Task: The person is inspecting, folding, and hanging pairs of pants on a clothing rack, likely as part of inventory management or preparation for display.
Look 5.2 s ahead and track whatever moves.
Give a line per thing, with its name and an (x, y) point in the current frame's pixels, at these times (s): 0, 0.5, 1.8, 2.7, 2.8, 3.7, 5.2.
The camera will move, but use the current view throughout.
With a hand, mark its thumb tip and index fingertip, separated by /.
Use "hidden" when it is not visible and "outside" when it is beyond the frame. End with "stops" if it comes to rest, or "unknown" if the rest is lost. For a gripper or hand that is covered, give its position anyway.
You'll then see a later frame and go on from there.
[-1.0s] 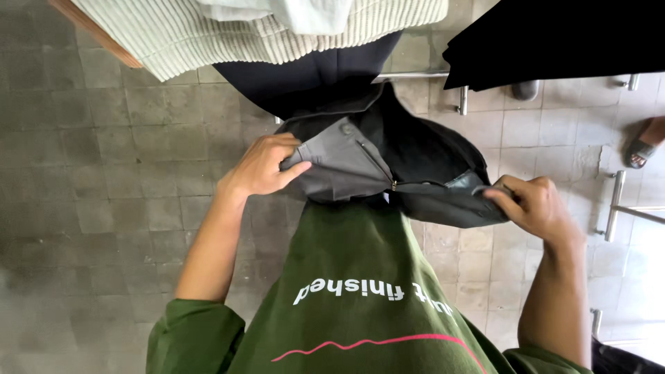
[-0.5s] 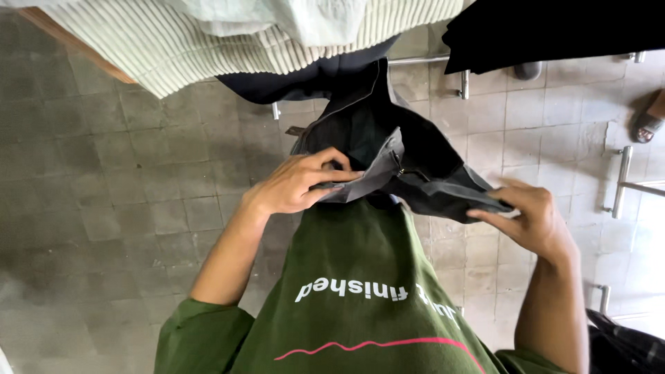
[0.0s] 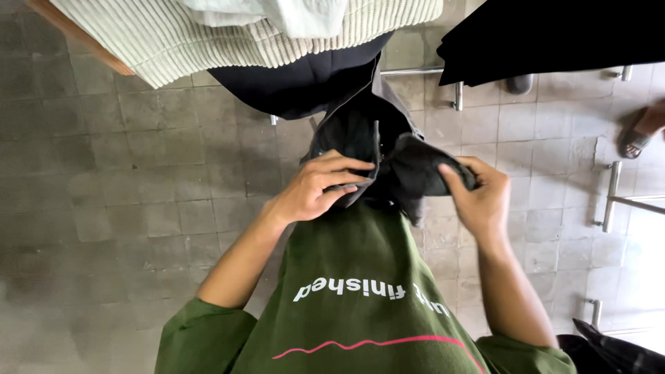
dark gray pants: (376, 154) (379, 155) (426, 137) (407, 143) (407, 150) (403, 165) (387, 182)
left hand: (358, 188)/(368, 183) (381, 199)/(391, 198) (404, 173)/(407, 162) (290, 122)/(303, 112) (279, 127)/(287, 117) (382, 177)/(371, 164) (380, 177)/(376, 172)
right hand: (440, 169)/(443, 159) (414, 200)/(402, 201) (418, 166)/(424, 170) (509, 171)/(511, 174) (537, 178)/(537, 180) (424, 207)/(453, 151) (398, 185)/(401, 184)

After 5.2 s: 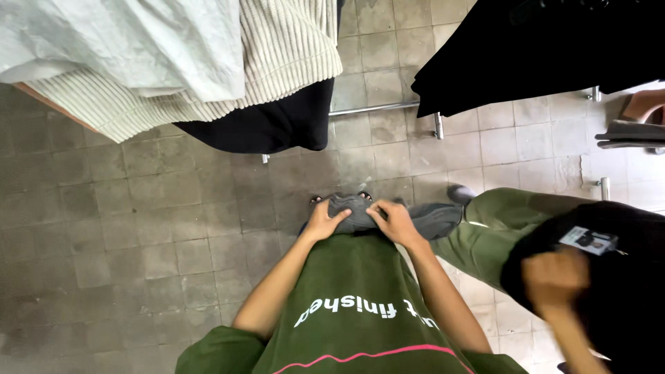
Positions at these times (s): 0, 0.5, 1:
left hand: (351, 207)/(348, 203) (336, 196)/(333, 190) (339, 193)/(336, 198)
right hand: (368, 214)/(371, 212) (374, 212)/(382, 211) (376, 215)/(387, 214)

